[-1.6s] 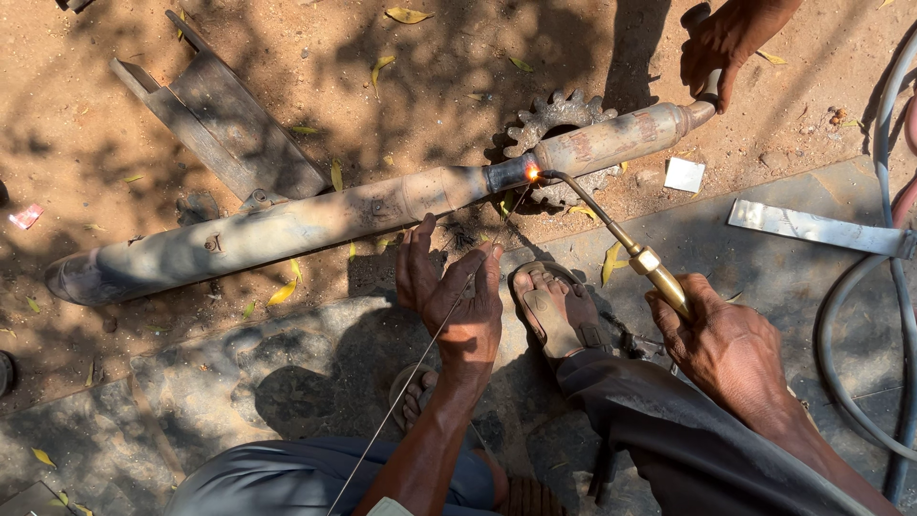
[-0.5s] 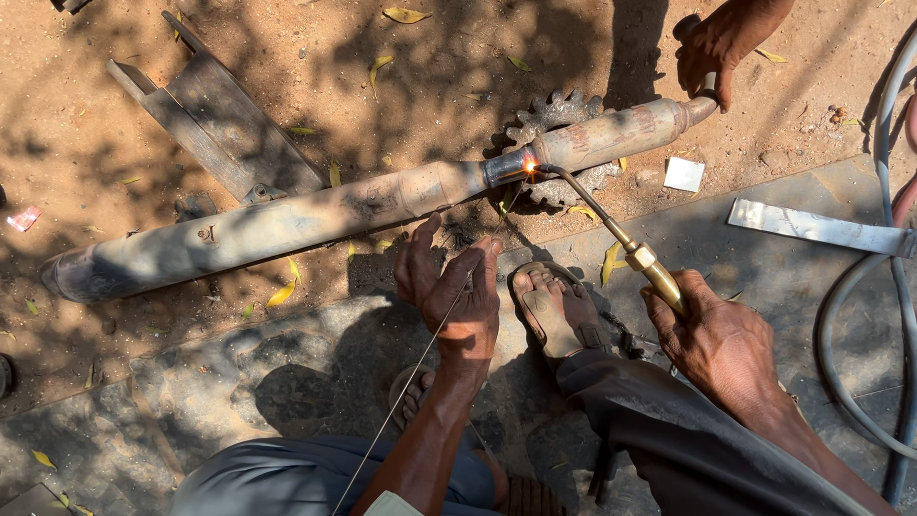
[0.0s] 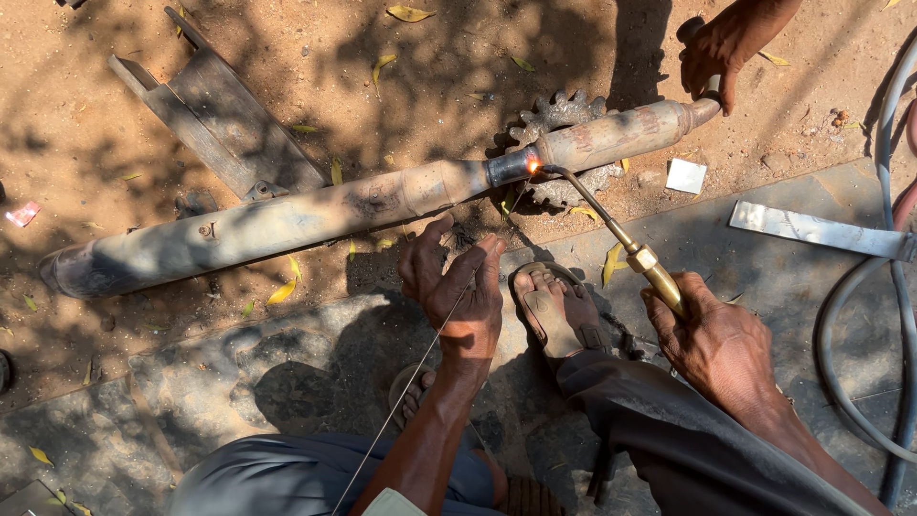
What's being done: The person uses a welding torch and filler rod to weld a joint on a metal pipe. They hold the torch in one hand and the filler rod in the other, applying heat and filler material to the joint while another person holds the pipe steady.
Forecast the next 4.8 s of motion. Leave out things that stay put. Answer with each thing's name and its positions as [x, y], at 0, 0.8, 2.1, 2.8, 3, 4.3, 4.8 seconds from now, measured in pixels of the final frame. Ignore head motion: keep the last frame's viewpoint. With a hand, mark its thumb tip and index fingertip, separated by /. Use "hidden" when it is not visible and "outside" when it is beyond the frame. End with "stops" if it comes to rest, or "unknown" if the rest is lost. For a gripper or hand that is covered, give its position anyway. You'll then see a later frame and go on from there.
thin metal filler rod: [430, 345] [402, 322] [399, 315] [401, 308] [401, 308] [394, 311] [411, 317]
left hand: [506, 256]/[497, 250] [475, 255]/[467, 248] [472, 257]/[460, 245] [666, 289]/[660, 286] [669, 281]/[658, 281] [463, 263]/[454, 242] [475, 259]/[466, 246]
right hand: [650, 307]/[666, 290] [632, 307]/[662, 313] [630, 298]/[646, 288] [646, 306]/[664, 273] [641, 308]/[659, 283] [628, 309]/[639, 300] [628, 306]/[640, 300]

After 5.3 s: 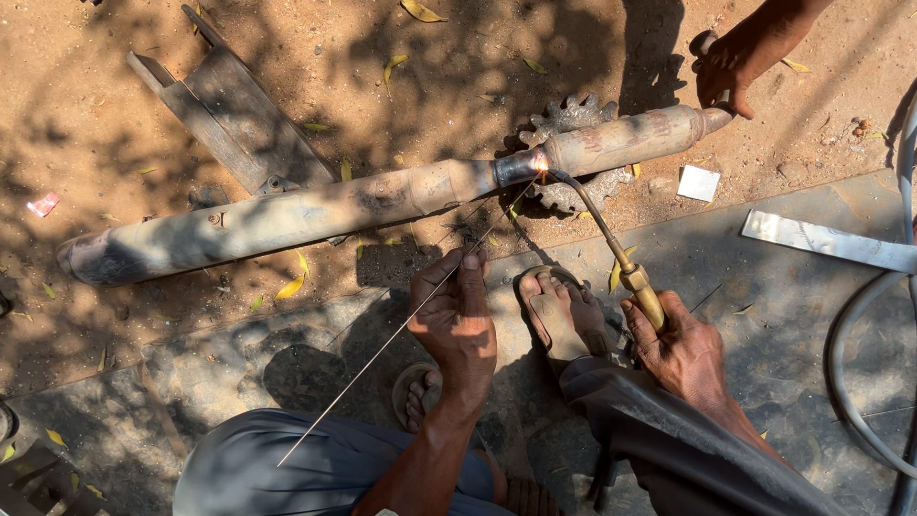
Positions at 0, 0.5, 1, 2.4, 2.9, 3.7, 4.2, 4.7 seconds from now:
right hand: [628, 314]/[640, 314] [625, 316]/[638, 313] [611, 330]/[639, 334] [613, 330]/[637, 332] [612, 327]/[627, 322] [611, 325]/[635, 328] [623, 314]/[634, 314] [622, 311]/[635, 313]

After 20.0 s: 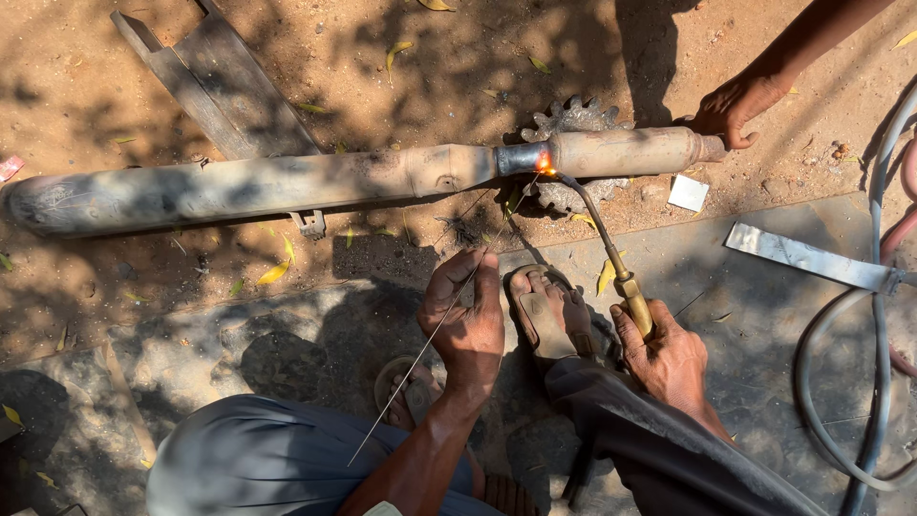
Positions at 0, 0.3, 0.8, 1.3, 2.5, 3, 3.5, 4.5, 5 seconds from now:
thin metal filler rod: [443, 320] [448, 323] [460, 332] stops
left hand: [490, 263]/[483, 255] [498, 266]/[491, 258] [509, 268]/[500, 260] stops

